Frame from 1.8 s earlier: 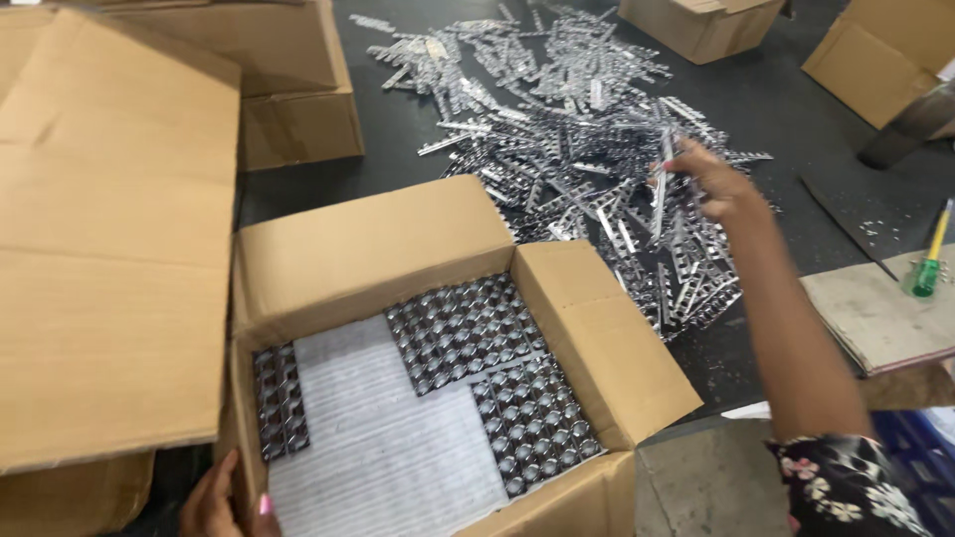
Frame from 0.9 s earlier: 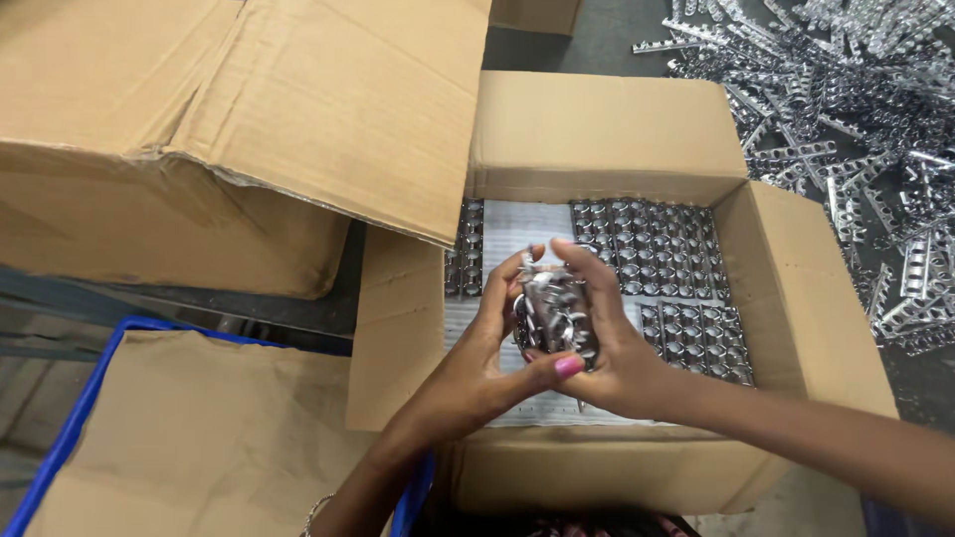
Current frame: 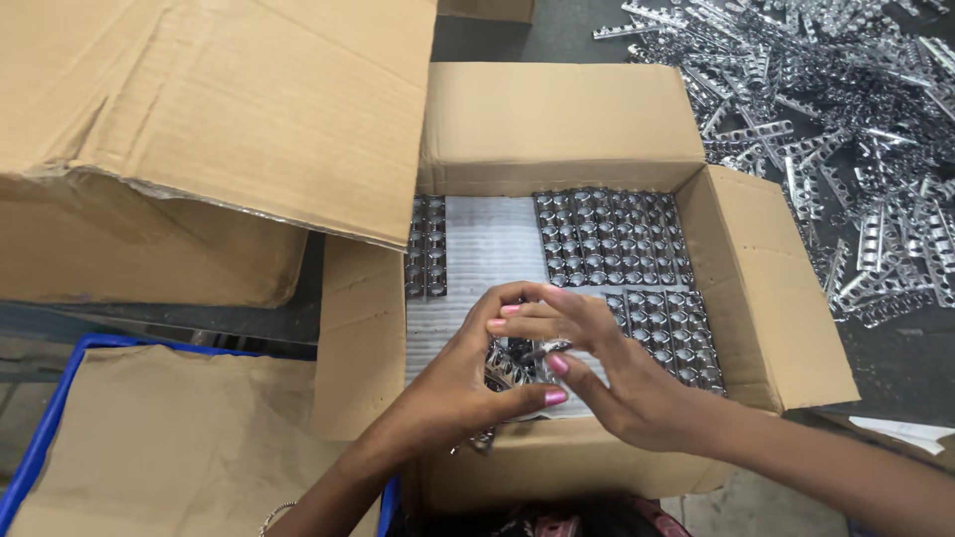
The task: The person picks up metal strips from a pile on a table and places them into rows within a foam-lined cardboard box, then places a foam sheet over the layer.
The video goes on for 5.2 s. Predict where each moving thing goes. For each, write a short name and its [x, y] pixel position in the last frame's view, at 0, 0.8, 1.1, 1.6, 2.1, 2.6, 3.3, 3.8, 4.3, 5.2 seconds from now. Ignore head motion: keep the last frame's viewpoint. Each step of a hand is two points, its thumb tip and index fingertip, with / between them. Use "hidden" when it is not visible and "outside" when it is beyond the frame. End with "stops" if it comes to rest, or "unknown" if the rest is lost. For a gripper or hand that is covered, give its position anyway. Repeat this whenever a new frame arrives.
bunch of chrome strips: [515, 373] [492, 396] [482, 392] [452, 376] [463, 387] stops
chrome strip with holes: hidden hidden hidden hidden [507, 247] [478, 243] [470, 242] stops
chrome strip with holes: hidden hidden hidden [450, 325] [445, 332] [425, 352] [506, 312] [506, 239] [495, 243] [494, 247]
chrome strip with holes: hidden hidden hidden hidden hidden hidden hidden [485, 401] [486, 391] [544, 277]
left hand: [561, 394]/[540, 292] [532, 419]/[537, 374] [532, 418]/[533, 367] [470, 336]/[484, 307] [418, 307]/[415, 258] [396, 322]/[401, 290] [474, 282]/[451, 225] [464, 425]/[474, 379] [472, 406]/[485, 366] [474, 328]/[473, 282]
right hand: [554, 362]/[542, 292] [472, 201]/[478, 214] [456, 211]/[471, 227] [475, 267]/[484, 279] [518, 263]/[529, 279] [484, 236]/[493, 251] [506, 297]/[502, 298] [511, 234]/[520, 246] [496, 233]/[506, 250] [547, 296]/[546, 300]

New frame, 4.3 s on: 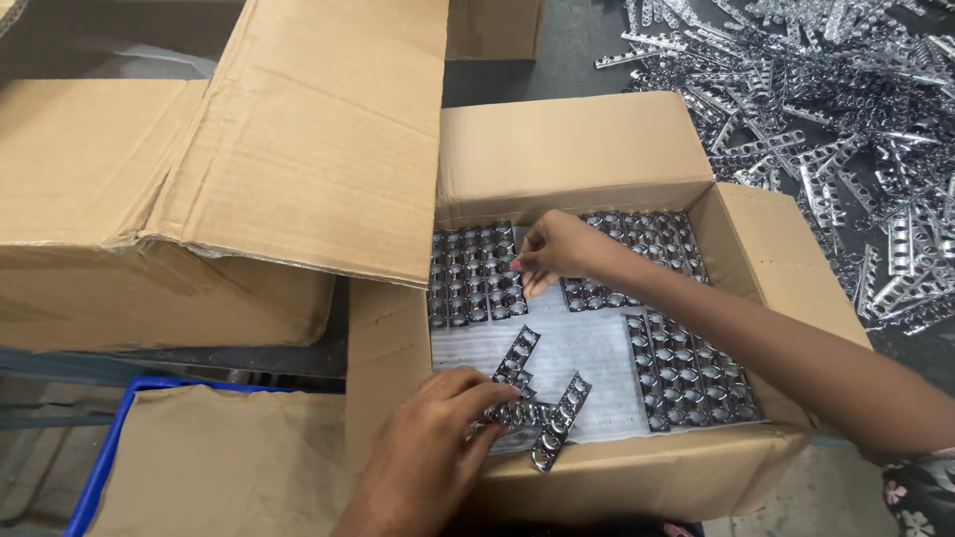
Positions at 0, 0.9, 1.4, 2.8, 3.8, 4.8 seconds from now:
chrome strip with holes: [515, 413] [563, 300] [540, 271] [533, 266] stops
chrome strip with holes: hidden [522, 359] [496, 389] [584, 276] [528, 260] [542, 263]
left hand: [503, 429]/[513, 389] [500, 353]/[496, 309] [463, 385]/[462, 344] [540, 253]/[531, 205] [517, 324]/[528, 275] [497, 332]/[523, 272]
right hand: [513, 260]/[523, 275] [567, 318]/[566, 322] [566, 278]/[546, 266] [574, 265]/[583, 278] [529, 262]/[537, 252] [540, 259]/[538, 238]

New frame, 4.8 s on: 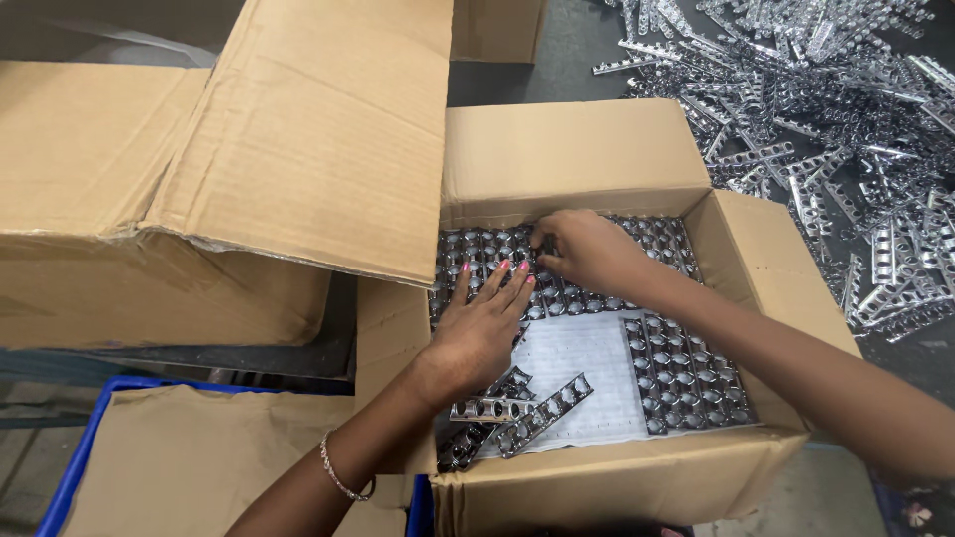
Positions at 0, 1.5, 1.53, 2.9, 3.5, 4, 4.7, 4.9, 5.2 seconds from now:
bunch of chrome strips: [498, 410] [527, 406] [527, 406] hidden hidden hidden hidden hidden hidden
chrome strip with holes: hidden hidden hidden [681, 371] [695, 339] [698, 334] [665, 340] [636, 364] [631, 374]
left hand: [496, 337]/[523, 277] [520, 432]/[507, 392] [517, 433]/[506, 392] [615, 376]/[609, 371] [607, 368]/[594, 367] [607, 360]/[593, 373] [605, 348]/[591, 356] [595, 356]/[584, 367] [598, 361]/[585, 377]
right hand: [541, 264]/[539, 244] [568, 432]/[555, 400] [569, 433]/[555, 400] [676, 362]/[663, 337] [693, 341]/[674, 336] [703, 363]/[702, 256] [659, 343]/[662, 271] [631, 363]/[628, 301] [627, 379]/[617, 316]

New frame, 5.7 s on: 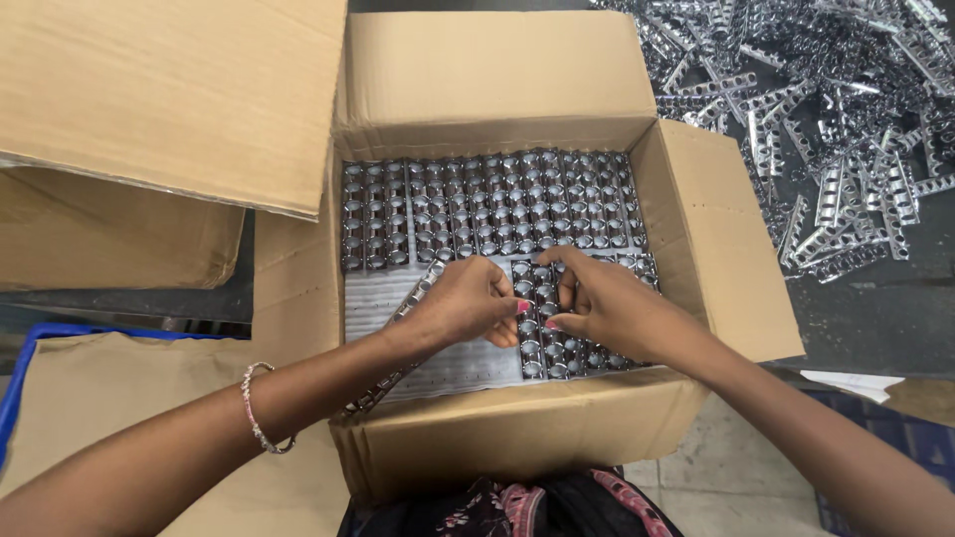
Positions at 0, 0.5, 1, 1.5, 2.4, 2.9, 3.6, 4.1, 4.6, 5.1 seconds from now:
chrome strip with holes: [528, 319] [547, 332] stops
chrome strip with holes: [551, 318] [567, 331] stops
chrome strip with holes: [413, 300] [409, 302] [405, 305] [388, 339] [472, 329] [472, 323] [453, 323] [472, 322] [500, 316] [497, 325]
chrome strip with holes: hidden hidden hidden hidden [495, 289] [516, 276] [548, 261] [523, 286] [523, 314] [519, 323]
left hand: [522, 302]/[507, 322] [476, 316]/[446, 295] [429, 365]/[414, 307] [433, 374]/[419, 368] [508, 295]/[500, 277] [503, 292]/[490, 284] [503, 314]/[470, 281] [482, 303]/[469, 257] [498, 299]/[493, 254] [499, 310]/[491, 266]
right hand: [551, 329]/[541, 264] [538, 312]/[531, 262] [455, 355]/[428, 306] [450, 371]/[432, 338] [529, 268]/[515, 221] [539, 264]/[539, 230] [559, 238]/[588, 199] [536, 251]/[534, 222] [516, 279]/[515, 257] [516, 291]/[521, 264]

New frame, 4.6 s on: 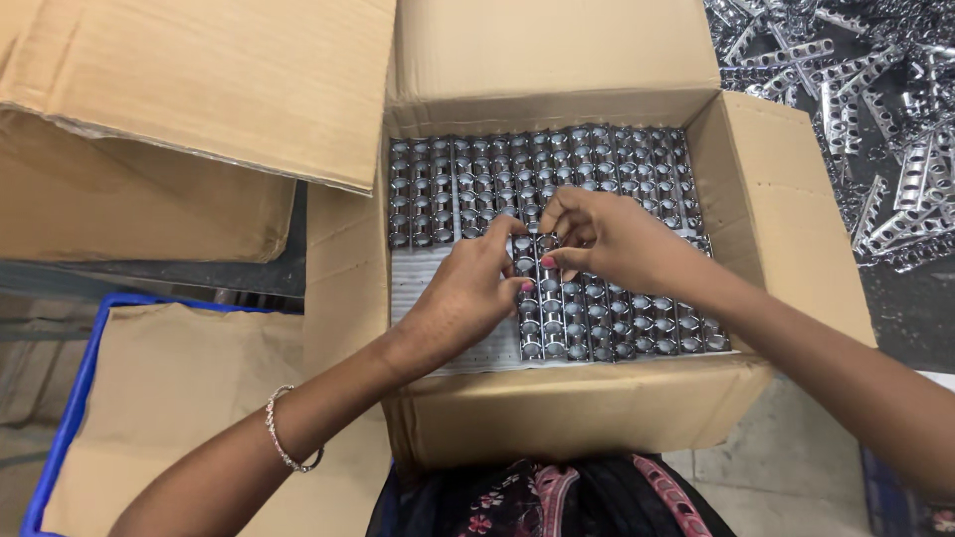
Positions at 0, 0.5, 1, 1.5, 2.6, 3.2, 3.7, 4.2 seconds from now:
chrome strip with holes: [528, 298] [529, 309] [537, 318] stops
chrome strip with holes: [552, 297] [552, 307] [557, 316] stops
chrome strip with holes: hidden hidden hidden [500, 267] [524, 250] [495, 291] [428, 322] [437, 299]
left hand: [527, 280]/[522, 234] [528, 293]/[520, 247] [528, 309]/[511, 279] [466, 343]/[453, 303] [488, 314]/[483, 311] [382, 303]/[370, 282] [380, 306]/[354, 287] [373, 321]/[349, 297]
right hand: [546, 260]/[546, 238] [546, 273]/[551, 245] [554, 281]/[556, 252] [564, 283]/[565, 259] [529, 266]/[520, 218] [491, 229]/[504, 223] [410, 266]/[420, 260] [408, 299]/[416, 267]

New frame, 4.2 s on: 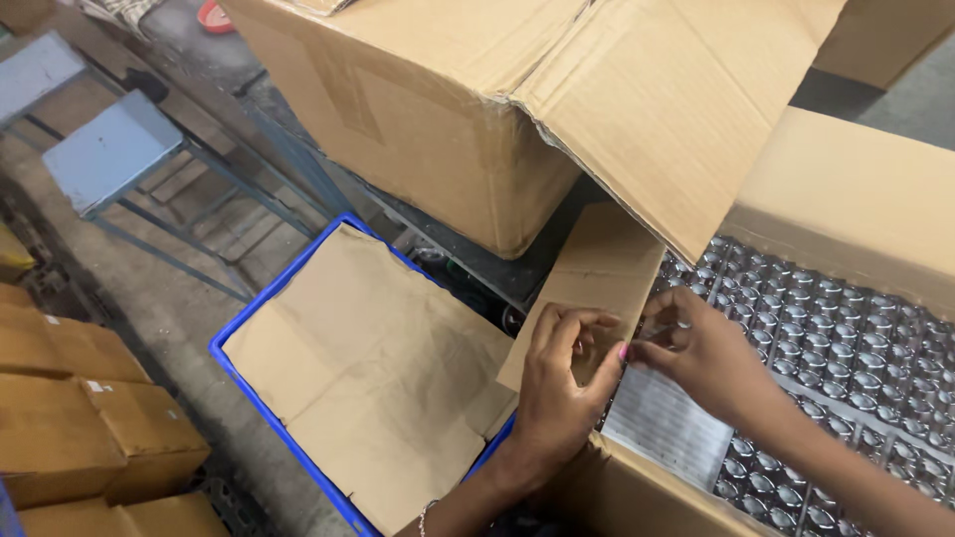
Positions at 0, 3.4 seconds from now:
chrome strip with holes: [627, 355] [584, 350]
left hand: [622, 351]/[612, 319] [625, 391]/[639, 386]
right hand: [628, 344]/[645, 320] outside

